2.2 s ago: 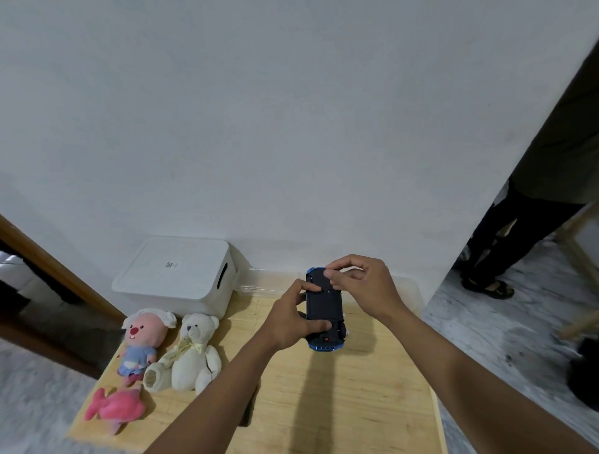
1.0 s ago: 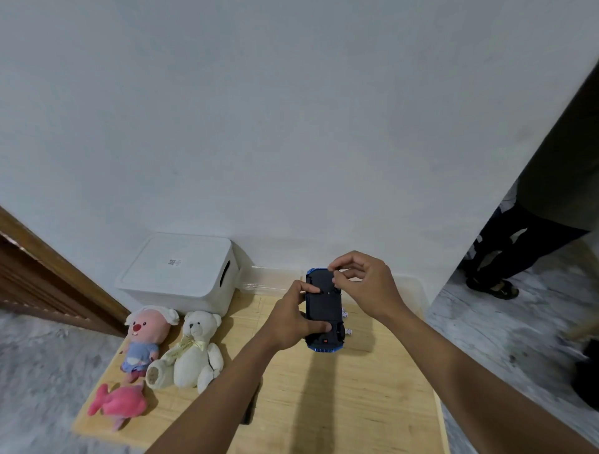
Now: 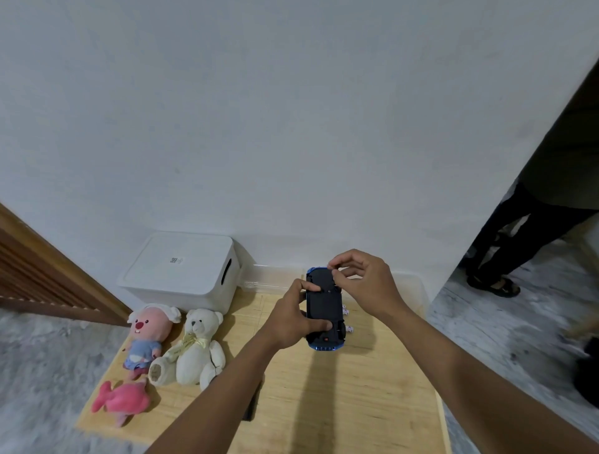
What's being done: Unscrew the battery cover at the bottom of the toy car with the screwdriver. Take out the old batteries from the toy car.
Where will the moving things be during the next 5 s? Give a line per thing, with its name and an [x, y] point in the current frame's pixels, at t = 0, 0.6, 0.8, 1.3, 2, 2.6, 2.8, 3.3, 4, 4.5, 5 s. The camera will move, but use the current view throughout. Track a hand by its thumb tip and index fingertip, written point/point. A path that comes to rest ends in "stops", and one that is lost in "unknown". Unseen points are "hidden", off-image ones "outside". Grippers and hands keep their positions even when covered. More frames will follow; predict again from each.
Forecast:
blue and black toy car: [325, 309] [316, 323] [302, 337] [285, 359] [284, 356] [288, 349] [287, 350] [285, 348] [302, 349] [310, 349] [326, 342]
small black screwdriver: [333, 276] [342, 287] [337, 330] [327, 378] stops
black battery cover: [324, 305] [316, 322] [301, 335] [285, 357] [284, 354] [288, 346] [286, 346] [285, 344] [346, 348] [359, 376] [350, 374]
blue and white AA battery: hidden hidden hidden hidden hidden hidden hidden hidden [303, 339] [310, 340] [325, 334]
blue and white AA battery: hidden hidden hidden hidden hidden hidden hidden hidden [302, 347] [310, 347] [325, 341]
blue and white AA battery: hidden hidden hidden hidden hidden hidden hidden hidden [301, 355] [309, 356] [326, 349]
left hand: [329, 327]/[316, 294] [320, 342]/[310, 308] [304, 357]/[298, 323] [284, 379]/[281, 342] [284, 376]/[281, 339] [285, 373]/[288, 327] [283, 375]/[288, 326] [281, 373]/[288, 321] [299, 372]/[303, 316] [307, 372]/[305, 316] [326, 367]/[317, 310]
right hand: [334, 272]/[332, 267] [343, 281]/[346, 272] [336, 330]/[338, 322] [322, 372]/[328, 365] [302, 348]/[305, 331] [290, 358]/[300, 327] [290, 360]/[299, 325] [286, 359]/[289, 325] [348, 366]/[349, 340] [361, 390]/[358, 364] [341, 346]/[346, 341]

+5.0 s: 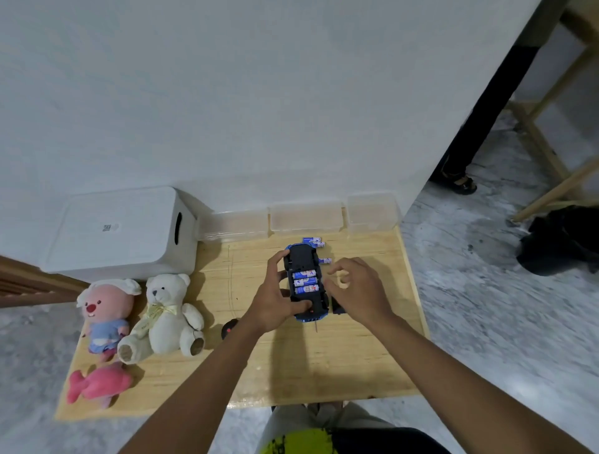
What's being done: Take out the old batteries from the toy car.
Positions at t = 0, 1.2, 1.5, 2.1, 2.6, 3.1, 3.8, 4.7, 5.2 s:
blue and black toy car: [306, 283] [276, 261] [271, 257] [269, 253] [260, 252] [255, 252] [261, 253] [259, 248] [256, 247]
blue and white AA battery: [304, 274] [284, 253] [281, 245] hidden hidden hidden hidden hidden hidden
blue and white AA battery: [305, 282] [278, 263] [276, 258] [278, 252] [272, 251] [269, 253] [278, 223] hidden hidden
blue and white AA battery: [307, 289] [280, 271] [279, 266] [273, 261] hidden hidden [269, 258] [273, 254] [270, 253]
left hand: [310, 307]/[292, 252] [292, 288]/[270, 238] [291, 283]/[266, 232] [285, 278]/[261, 225] [278, 278]/[254, 228] [274, 281]/[251, 227] stops
right hand: [323, 282]/[327, 276] [272, 255]/[290, 254] [275, 246]/[286, 241] [275, 249]/[292, 252] [258, 252]/[280, 247] [260, 255]/[273, 252] [274, 227]/[272, 225] [264, 254]/[284, 252] [258, 258]/[278, 254]

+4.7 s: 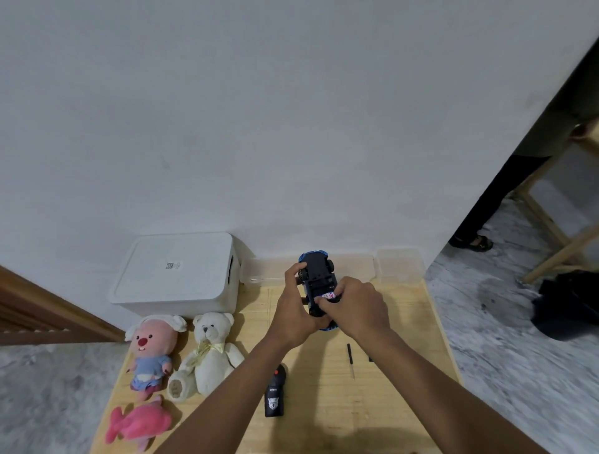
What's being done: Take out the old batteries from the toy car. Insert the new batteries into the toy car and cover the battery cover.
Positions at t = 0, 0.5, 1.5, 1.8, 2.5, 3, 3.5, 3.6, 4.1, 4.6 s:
blue and black toy car: [319, 289] [316, 288] [311, 287] [318, 294] [320, 301] [321, 322] [318, 332] [318, 332] [319, 321] [319, 321]
blue and white AA battery: [327, 296] [323, 295] [320, 291] [325, 285] [358, 286] [347, 321] [339, 331] [340, 331] [396, 288] [433, 279]
left hand: [330, 320]/[309, 267] [328, 319]/[307, 268] [322, 321]/[303, 265] [324, 323]/[305, 268] [322, 327]/[307, 275] [317, 345]/[310, 295] [314, 357]/[308, 307] [314, 357]/[307, 307] [329, 290]/[321, 259] [394, 281]/[389, 255]
right hand: [319, 296]/[335, 295] [314, 299]/[329, 296] [315, 290]/[327, 287] [330, 277]/[327, 276] [347, 282]/[335, 283] [329, 329]/[323, 296] [327, 340]/[320, 308] [326, 341]/[319, 309] [379, 290]/[377, 271] [423, 280]/[417, 252]

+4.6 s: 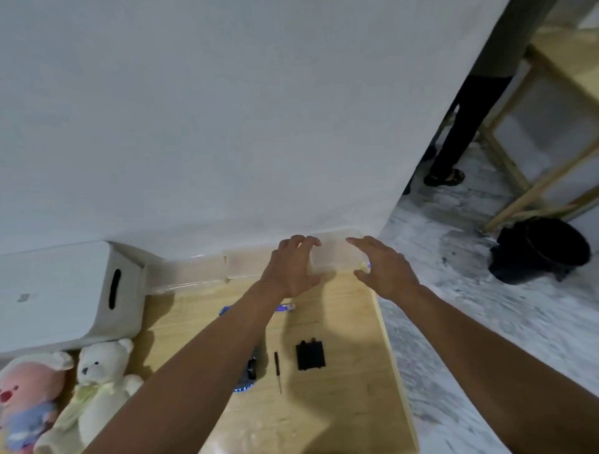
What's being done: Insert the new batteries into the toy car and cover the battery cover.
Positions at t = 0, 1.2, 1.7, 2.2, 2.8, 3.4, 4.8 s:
blue and white AA battery: [368, 268] [363, 262] [366, 260] [366, 256] [370, 261] [366, 255] [348, 235]
clear plastic container lid: [337, 249] [338, 247] [339, 247] [340, 247] [341, 245] [338, 230] [334, 221]
left hand: [320, 277]/[317, 243] [329, 265]/[318, 234] [327, 261]/[318, 239] [325, 264]/[319, 238] [320, 241]/[319, 225] [330, 261]/[320, 223] [329, 263]/[313, 216]
right hand: [357, 271]/[349, 237] [343, 263]/[349, 231] [347, 263]/[349, 231] [347, 261]/[355, 227] [351, 264]/[358, 225] [347, 257]/[359, 212] [337, 244]/[334, 239]

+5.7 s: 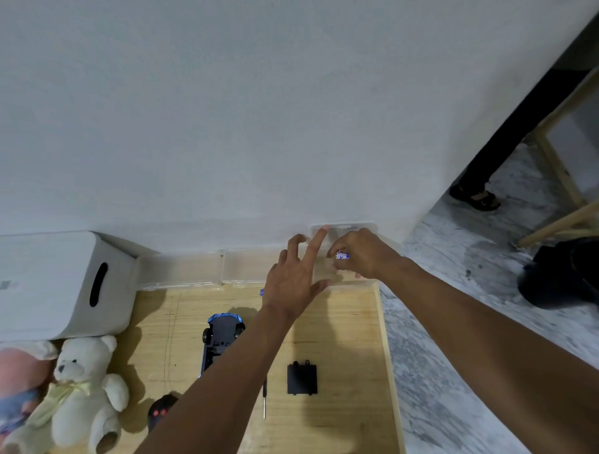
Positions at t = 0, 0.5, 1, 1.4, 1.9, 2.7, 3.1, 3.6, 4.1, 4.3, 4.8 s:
blue and white AA battery: [343, 255] [339, 259] [335, 263] [331, 265] [317, 275] [317, 275] hidden hidden hidden hidden hidden
clear plastic container lid: [343, 232] [342, 232] [343, 231] [343, 231] [342, 232] [345, 246] [341, 268] stops
left hand: [334, 280]/[320, 227] [334, 281]/[318, 226] [333, 282]/[319, 227] [333, 282]/[319, 227] [333, 281]/[320, 226] [324, 282]/[320, 236] [319, 282]/[321, 258] [319, 282]/[324, 258] [333, 287]/[323, 265] stops
right hand: [337, 262]/[330, 256] [335, 260]/[335, 258] [336, 269]/[321, 259] [336, 259]/[325, 257] [358, 257]/[354, 223] [370, 246]/[358, 231] [370, 276]/[358, 263] [360, 289]/[348, 266] [351, 293]/[346, 269] stops

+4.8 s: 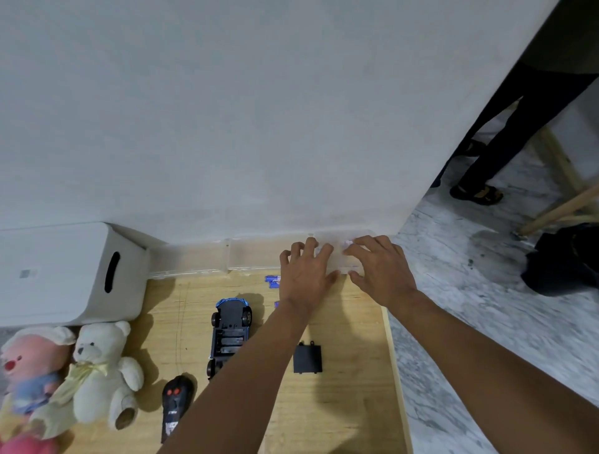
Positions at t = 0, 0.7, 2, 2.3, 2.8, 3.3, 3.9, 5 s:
blue and black toy car: [229, 337] [229, 337] [238, 336] [237, 335] [236, 337] [236, 334] [233, 317] [217, 304]
blue and white AA battery: [272, 278] [272, 278] [272, 278] [272, 278] [272, 278] [270, 284] [250, 288] [210, 298]
left hand: [335, 272]/[325, 252] [233, 304]/[237, 273] [227, 371]/[229, 298] [227, 372]/[228, 298] [227, 375]/[230, 298] [227, 368]/[226, 294] [221, 353]/[216, 280] [211, 347]/[190, 265]
right hand: [354, 275]/[347, 254] [291, 286]/[283, 279] [281, 302]/[283, 292] [280, 307]/[285, 293] [273, 284]/[282, 298] [278, 295]/[280, 284] [241, 291]/[243, 287] [206, 301]/[220, 299]

